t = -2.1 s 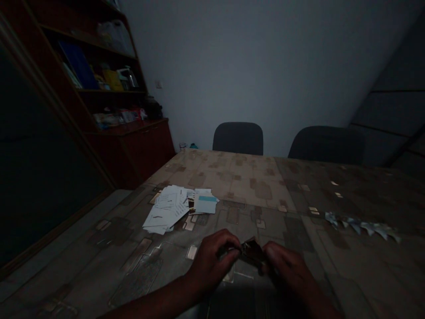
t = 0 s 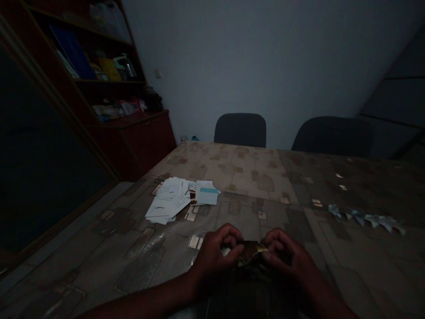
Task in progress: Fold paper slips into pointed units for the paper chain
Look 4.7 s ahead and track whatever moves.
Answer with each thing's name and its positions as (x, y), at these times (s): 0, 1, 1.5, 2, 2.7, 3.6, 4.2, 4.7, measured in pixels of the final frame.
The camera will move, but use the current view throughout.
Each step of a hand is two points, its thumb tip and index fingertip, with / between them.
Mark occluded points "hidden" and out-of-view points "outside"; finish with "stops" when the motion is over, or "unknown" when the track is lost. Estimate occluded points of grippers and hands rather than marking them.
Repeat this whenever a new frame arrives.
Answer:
left hand: (240, 248)/(239, 247) (253, 266)/(254, 267) (252, 272)/(247, 275) (246, 261)/(244, 265) (241, 257)/(242, 260) (238, 250)/(241, 245) (243, 296)/(247, 261) (243, 295)/(247, 262)
right hand: (263, 252)/(267, 254) (265, 256)/(262, 261) (269, 268)/(261, 265) (262, 272)/(250, 261) (261, 260)/(258, 265) (258, 247)/(260, 252) stops

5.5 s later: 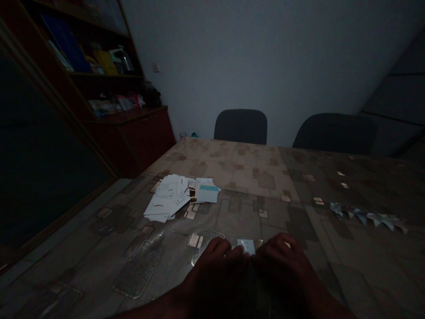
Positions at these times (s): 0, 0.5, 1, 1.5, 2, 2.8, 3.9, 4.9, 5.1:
left hand: (244, 292)/(248, 260) (241, 299)/(243, 259) (232, 293)/(244, 263) (237, 297)/(246, 266) (235, 289)/(245, 261) (226, 279)/(242, 261) (241, 255)/(242, 243) (241, 252)/(234, 258) (244, 257)/(235, 262)
right hand: (259, 255)/(259, 265) (272, 263)/(263, 264) (255, 251)/(260, 255) (269, 251)/(269, 246) (271, 251)/(267, 245) (257, 252)/(252, 228) (259, 247)/(258, 252) (270, 245)/(264, 243) (260, 258)/(257, 252)

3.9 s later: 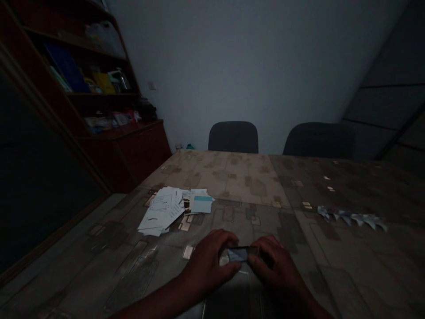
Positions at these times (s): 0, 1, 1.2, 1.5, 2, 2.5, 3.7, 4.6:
brown and white paper slip: (238, 254) (238, 258) (240, 262) (239, 256) (240, 255) (239, 262) (245, 268) (242, 260)
left hand: (234, 264)/(235, 252) (234, 261)/(228, 268) (237, 266)/(229, 272) (233, 255)/(227, 261) (235, 257)/(236, 249) (235, 256)/(235, 256) (233, 266)/(231, 271) (231, 264)/(229, 266)
right hand: (251, 255)/(251, 261) (260, 251)/(255, 250) (252, 266)/(250, 260) (253, 258)/(255, 265) (257, 263)/(251, 256) (253, 266)/(249, 266) (260, 263)/(258, 276) (251, 258)/(256, 264)

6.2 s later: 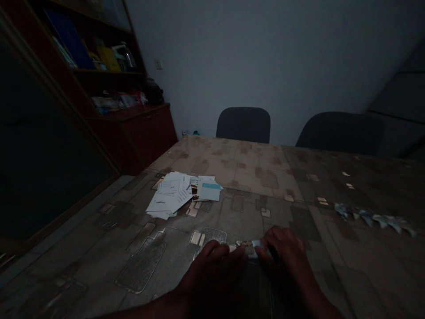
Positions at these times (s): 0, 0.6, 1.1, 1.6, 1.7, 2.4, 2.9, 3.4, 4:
left hand: (241, 295)/(247, 259) (242, 296)/(248, 260) (243, 298)/(248, 259) (242, 297)/(249, 261) (242, 297)/(248, 260) (239, 297)/(250, 261) (236, 287)/(244, 261) (230, 281)/(245, 262) (228, 280)/(241, 264)
right hand: (259, 248)/(264, 254) (259, 248)/(263, 252) (259, 249)/(260, 237) (270, 245)/(270, 224) (273, 244)/(272, 224) (266, 248)/(266, 222) (270, 248)/(267, 222) (258, 250)/(260, 223) (265, 248)/(260, 240)

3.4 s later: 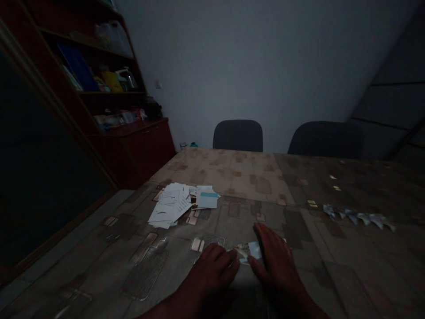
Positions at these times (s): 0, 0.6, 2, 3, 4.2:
brown and white paper slip: (248, 253) (246, 252) (251, 247) (253, 242) (252, 248)
left hand: (230, 286)/(243, 265) (228, 284)/(239, 268) (245, 248)/(248, 251) (242, 243)/(243, 245) (253, 260)/(255, 251)
right hand: (256, 254)/(256, 227) (261, 251)/(257, 244) (260, 251)/(260, 257) (265, 246)/(266, 256) (257, 249)/(260, 256)

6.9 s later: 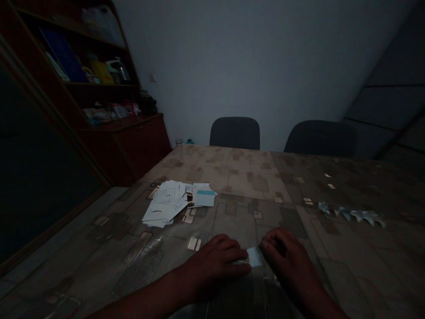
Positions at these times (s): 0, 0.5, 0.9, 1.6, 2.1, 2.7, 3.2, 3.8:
left hand: (241, 275)/(251, 270) (238, 274)/(251, 271) (236, 275)/(251, 272) (237, 268)/(250, 267) (245, 273)/(241, 269) (244, 273)/(242, 267) (241, 273)/(246, 268) (243, 266)/(248, 263)
right hand: (262, 245)/(264, 252) (269, 261)/(263, 250) (261, 262)/(258, 247) (262, 250)/(266, 257) (251, 244)/(255, 251) (260, 256)/(264, 261) (261, 262)/(264, 262) (260, 256)/(254, 257)

